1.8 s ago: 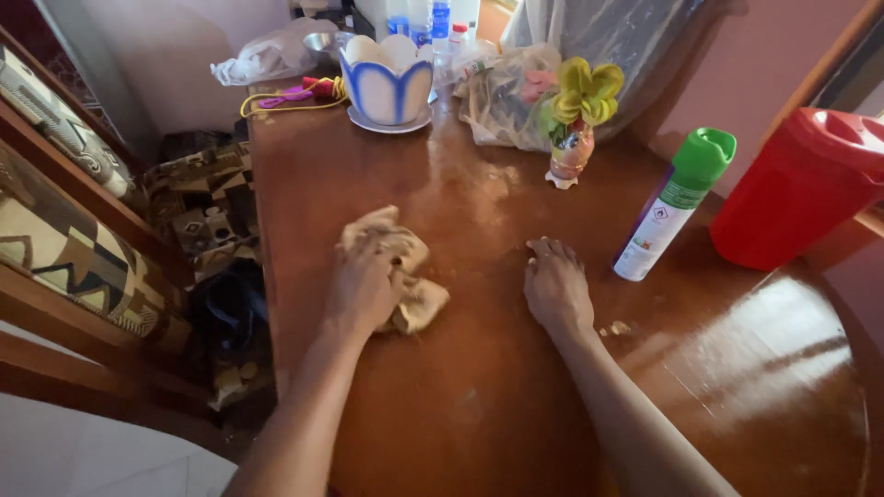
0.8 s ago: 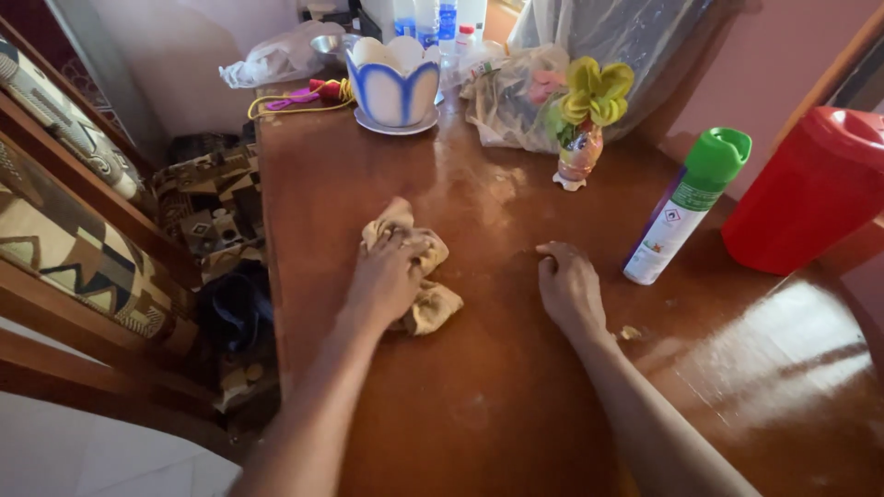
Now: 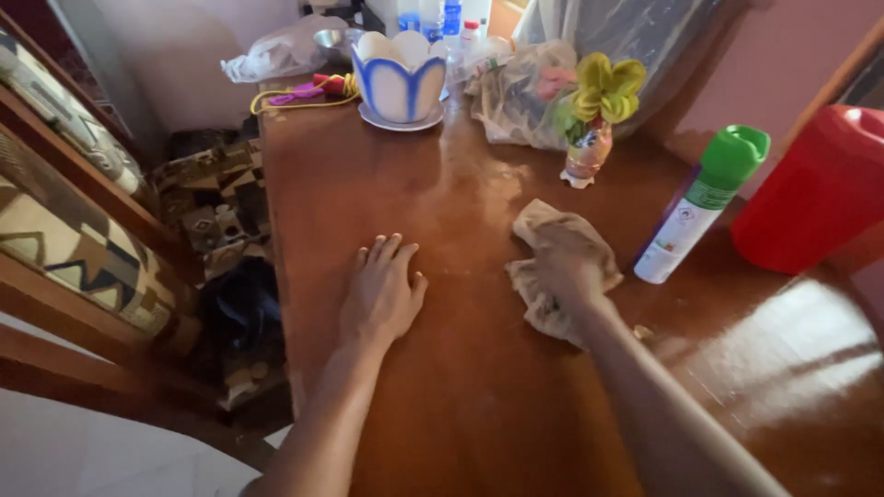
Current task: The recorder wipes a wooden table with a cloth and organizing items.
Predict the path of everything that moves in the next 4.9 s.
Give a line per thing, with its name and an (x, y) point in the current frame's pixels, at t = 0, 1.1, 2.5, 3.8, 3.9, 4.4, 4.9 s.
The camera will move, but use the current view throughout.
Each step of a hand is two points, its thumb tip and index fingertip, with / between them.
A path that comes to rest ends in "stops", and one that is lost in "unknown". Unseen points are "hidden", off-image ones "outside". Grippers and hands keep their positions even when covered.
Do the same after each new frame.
tan wiping cloth: (564, 268) (546, 243) (497, 290) (552, 281) (520, 275) (539, 269) (517, 267)
left hand: (419, 277)/(408, 244) (415, 273)/(390, 220) (411, 273)/(401, 229) (423, 280)/(407, 238) (424, 284)/(409, 243) (423, 282)/(408, 243) (421, 283)/(414, 247)
right hand: (542, 256)/(540, 241) (519, 222)/(503, 227) (490, 287)/(470, 269) (532, 266)/(527, 256) (488, 272)/(485, 249) (507, 267)/(501, 251) (482, 270)/(476, 248)

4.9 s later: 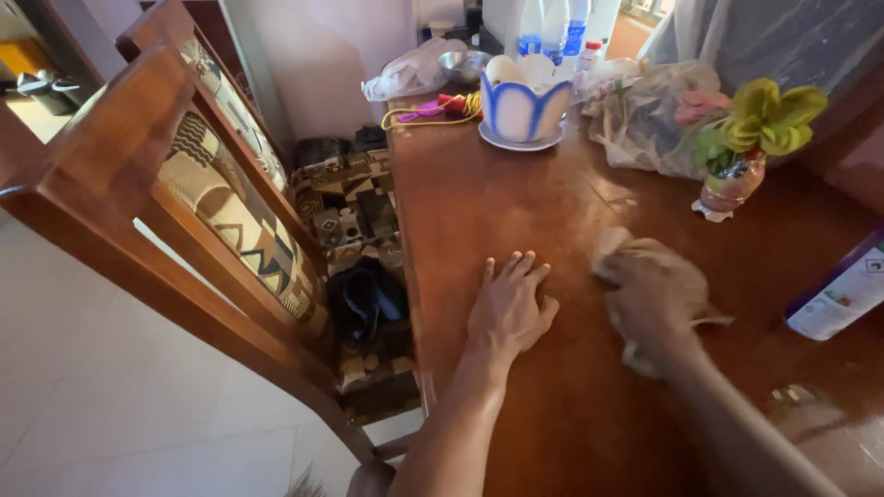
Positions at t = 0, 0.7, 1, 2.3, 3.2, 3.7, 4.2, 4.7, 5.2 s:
tan wiping cloth: (652, 295) (628, 339) (702, 311) (555, 226) (521, 229) (519, 228) (500, 174) stops
white and blue petal-shaped flower pot: (524, 102) (524, 102) (524, 102) (524, 102) (524, 102) (524, 102) (524, 102) (528, 94) (557, 119)
left hand: (550, 299)/(543, 262) (541, 295)/(536, 263) (549, 295)/(541, 261) (481, 201)/(472, 179) (470, 187)/(461, 155) (479, 172)/(464, 169) (487, 116)/(473, 110) (498, 77)/(487, 104) (522, 102)/(496, 121)
right hand: (612, 294)/(606, 271) (618, 351)/(609, 317) (669, 309)/(671, 284) (529, 225)/(526, 196) (516, 203)/(520, 186) (506, 203)/(520, 184) (498, 115)/(503, 119) (538, 84)/(536, 98) (566, 111)/(564, 118)

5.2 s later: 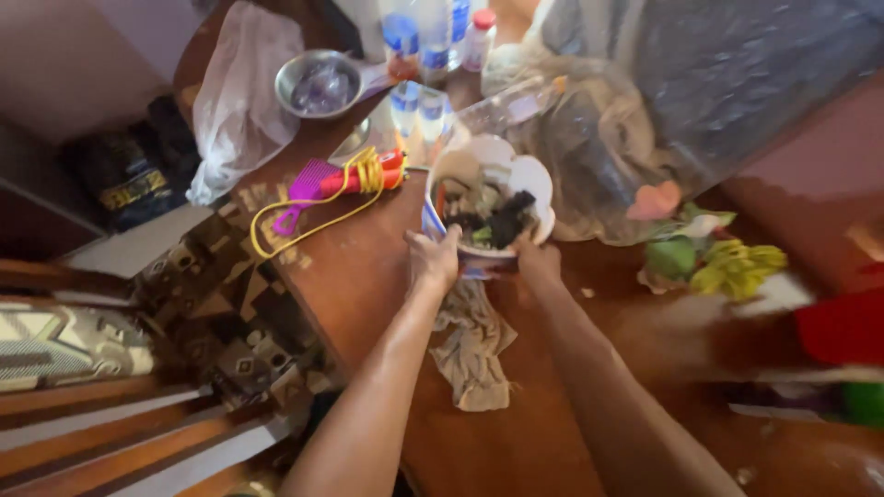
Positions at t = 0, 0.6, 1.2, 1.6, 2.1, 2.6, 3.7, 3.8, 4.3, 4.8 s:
tan wiping cloth: (471, 345) (471, 345) (471, 345) (471, 345) (468, 335) (471, 331) (464, 330) (468, 326) (516, 309) (505, 280)
white and blue petal-shaped flower pot: (488, 204) (593, 303) (627, 349) stops
left hand: (456, 224)/(424, 237) (566, 333)/(531, 320) (621, 399)/(586, 380) (560, 381)/(508, 344) (393, 395)/(393, 327) (299, 367)/(302, 291) (376, 268)/(391, 222) (377, 267)/(387, 222) (368, 253)/(382, 212) (365, 252)/(380, 203)
right hand: (515, 237)/(511, 238) (633, 348)/(624, 353) (670, 404)/(662, 404) (720, 394)/(778, 389) (454, 386)/(463, 334) (418, 387)/(432, 342) (431, 306)/(460, 289) (423, 291)/(454, 278) (472, 292)/(493, 284) (454, 268)/(471, 244)

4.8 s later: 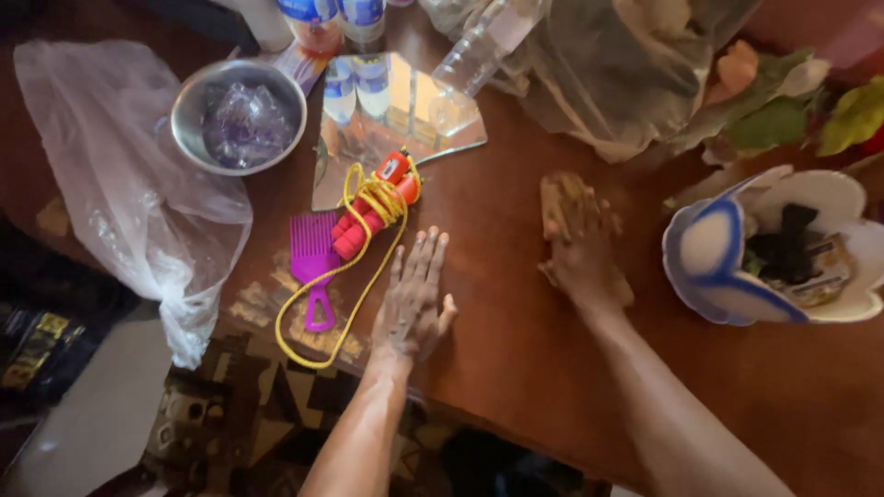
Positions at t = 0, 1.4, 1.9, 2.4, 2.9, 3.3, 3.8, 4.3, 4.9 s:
tan wiping cloth: (580, 235) (514, 278) (493, 291) (493, 296) (490, 296) (507, 233) (505, 206) (509, 215) (483, 274)
left hand: (447, 302)/(438, 235) (444, 296)/(434, 229) (444, 298)/(438, 232) (450, 302)/(444, 238) (457, 279)/(443, 237) (458, 279)/(442, 219) (459, 278)/(445, 214) stops
right hand: (532, 255)/(551, 219) (494, 291)/(484, 250) (485, 300)/(482, 255) (491, 301)/(488, 259) (494, 305)/(491, 263) (490, 248)/(495, 228) (489, 229)/(478, 200) (493, 205)/(493, 173) (465, 267)/(463, 228)

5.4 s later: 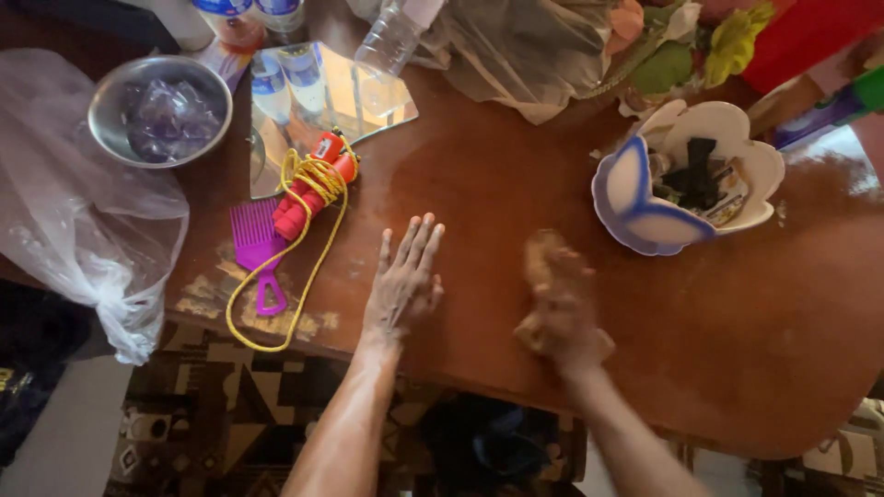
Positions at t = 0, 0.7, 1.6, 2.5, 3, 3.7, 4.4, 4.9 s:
tan wiping cloth: (559, 295) (546, 326) (707, 375) (775, 375) (781, 365) (668, 342) (735, 356) (757, 345)
left hand: (437, 278)/(438, 221) (503, 327)/(511, 270) (651, 357)/(672, 303) (644, 361)/(666, 305) (635, 363)/(652, 306) (631, 360)/(645, 304) (648, 360)/(655, 309) (654, 364)/(661, 313)
right hand: (521, 299)/(520, 258) (544, 332)/(541, 296) (689, 373)/(725, 336) (744, 361)/(766, 324) (731, 366)/(776, 324) (667, 349)/(670, 308) (716, 371)/(725, 326) (728, 361)/(748, 313)

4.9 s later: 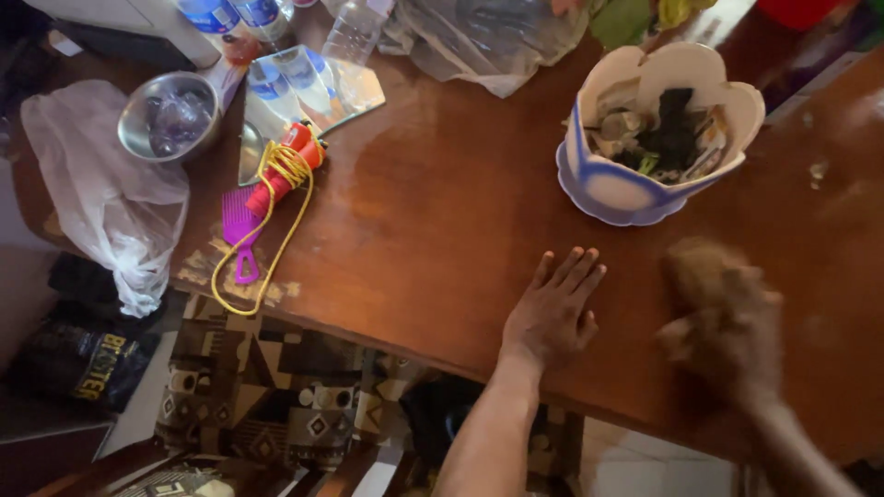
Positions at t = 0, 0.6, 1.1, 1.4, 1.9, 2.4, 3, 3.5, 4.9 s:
tan wiping cloth: (710, 301) (774, 310) (820, 342) (836, 380) (843, 359) (833, 343) (723, 350) (785, 326) (798, 307)
left hand: (589, 319)/(600, 268) (642, 334)/(643, 275) (770, 396)/(804, 328) (712, 369)/(744, 318) (671, 347)/(695, 295) (669, 334)/(688, 276) (670, 342)/(692, 280) (664, 340)/(684, 281) (662, 343)/(670, 273)
right hand: (680, 319)/(701, 267) (718, 331)/(744, 283) (775, 358)/(805, 323) (767, 378)/(805, 335) (774, 355)/(830, 323) (800, 331)/(826, 305) (731, 374)/(740, 322) (771, 319)/(796, 284) (752, 320)/(771, 277)

